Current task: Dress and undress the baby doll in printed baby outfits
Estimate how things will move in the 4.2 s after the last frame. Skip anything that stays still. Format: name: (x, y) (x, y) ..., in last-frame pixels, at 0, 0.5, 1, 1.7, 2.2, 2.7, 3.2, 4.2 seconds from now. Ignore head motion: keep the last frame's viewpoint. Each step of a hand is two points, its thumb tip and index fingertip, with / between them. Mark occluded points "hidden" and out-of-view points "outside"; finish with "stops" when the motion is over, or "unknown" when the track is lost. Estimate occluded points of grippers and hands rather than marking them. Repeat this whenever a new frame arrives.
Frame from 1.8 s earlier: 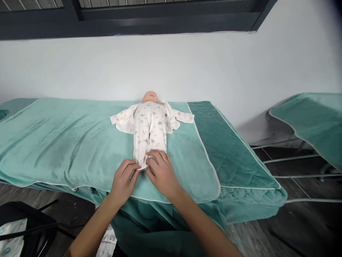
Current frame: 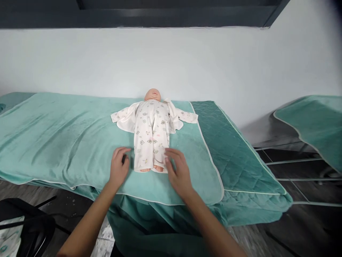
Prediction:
white printed button-up baby shirt: (171, 115) (171, 112) (171, 112) (171, 114) (171, 115) (173, 116) (173, 117) (156, 115)
left hand: (127, 156)/(131, 150) (139, 134)/(143, 129) (142, 131)/(144, 125) (134, 138)/(134, 143) (135, 142)/(135, 146) (128, 133)/(133, 132) (121, 131)/(122, 128) (121, 128)/(120, 129)
right hand: (168, 159)/(164, 154) (166, 135)/(162, 128) (162, 132)/(160, 130) (162, 135)/(162, 137) (168, 142)/(166, 147) (183, 132)/(182, 128) (183, 126)/(186, 128) (164, 111)/(161, 111)

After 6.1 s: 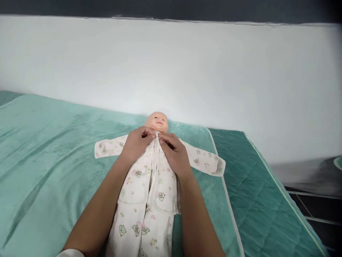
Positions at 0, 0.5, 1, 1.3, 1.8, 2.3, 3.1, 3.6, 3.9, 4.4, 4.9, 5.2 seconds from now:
left hand: (154, 136)/(153, 138) (156, 135)/(157, 136) (151, 140)/(153, 137) (150, 139)/(156, 138) (150, 141)/(155, 140) (150, 137)/(152, 143) (151, 137)/(153, 142) (150, 137)/(150, 144) (152, 145)/(149, 152) (154, 150)/(151, 154) (159, 151)/(155, 153) (158, 152)/(154, 153)
right hand: (161, 140)/(156, 136) (158, 143)/(155, 139) (157, 143)/(155, 139) (158, 142)/(156, 140) (160, 143)/(156, 145) (160, 142)/(155, 144) (161, 140)/(158, 150) (164, 141)/(163, 148) (155, 155)/(164, 159) (159, 150)/(161, 157) (157, 152)/(159, 154) (156, 155)/(156, 153)

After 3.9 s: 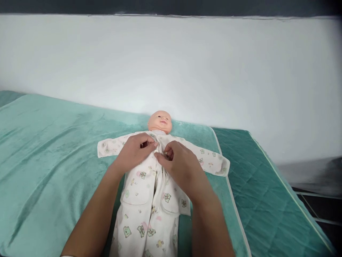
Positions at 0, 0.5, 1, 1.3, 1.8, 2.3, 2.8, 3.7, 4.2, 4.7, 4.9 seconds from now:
left hand: (157, 143)/(154, 151) (159, 149)/(156, 153) (164, 150)/(160, 152) (163, 151)/(159, 152) (163, 152)/(159, 151) (159, 155)/(157, 160) (155, 180)/(153, 182) (158, 180)/(154, 180) (157, 180)/(154, 179) (155, 181)/(156, 178) (152, 182)/(156, 178)
right hand: (159, 154)/(169, 158) (164, 149)/(166, 156) (162, 151)/(163, 153) (161, 154)/(161, 152) (158, 158)/(160, 153) (157, 176)/(168, 178) (159, 177)/(172, 190) (155, 179)/(160, 192) (159, 175)/(161, 181) stops

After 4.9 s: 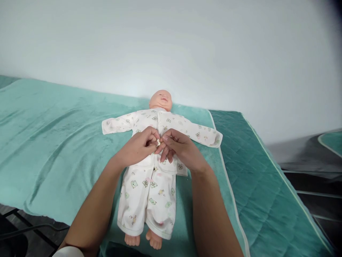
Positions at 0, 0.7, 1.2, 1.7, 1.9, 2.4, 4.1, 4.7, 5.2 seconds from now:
left hand: (155, 145)/(159, 141) (155, 143)/(156, 141) (157, 142)/(158, 141) (155, 148)/(159, 142) (152, 135)/(152, 134) (133, 124)/(136, 121) (99, 120)/(97, 114) (103, 124)/(98, 120) (104, 126)/(101, 123)
right hand: (162, 135)/(163, 143) (158, 138)/(162, 143) (158, 139)/(161, 144) (159, 139)/(163, 144) (163, 135)/(167, 141) (166, 132)/(165, 122) unknown

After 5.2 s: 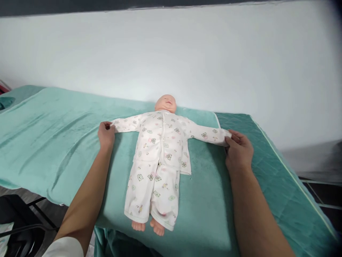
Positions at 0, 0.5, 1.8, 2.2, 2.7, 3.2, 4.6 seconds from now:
white printed button-up baby shirt: (162, 136) (163, 137) (160, 152) stops
left hand: (114, 126)/(112, 124) (110, 122)/(104, 116) (143, 222)/(152, 218) (138, 226)/(150, 230) (137, 222)/(140, 218) (133, 222)/(134, 221) (143, 177)/(146, 168)
right hand: (224, 138)/(228, 131) (231, 143)/(239, 135) (156, 225)/(159, 214) (179, 231)/(174, 230) (153, 228)/(151, 219) (152, 227)/(147, 225) (172, 177)/(171, 166)

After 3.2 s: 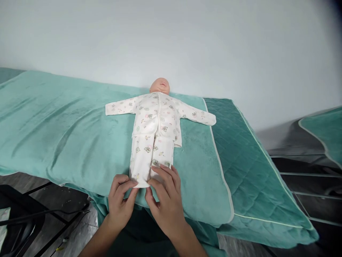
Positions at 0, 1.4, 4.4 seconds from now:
white baby outfit with teal prints: (4, 223) (4, 223) (158, 170)
left hand: (135, 184)/(136, 182) (143, 145)/(145, 137) (165, 196)/(159, 169)
right hand: (152, 183)/(148, 183) (168, 144)/(167, 134) (143, 215)/(165, 158)

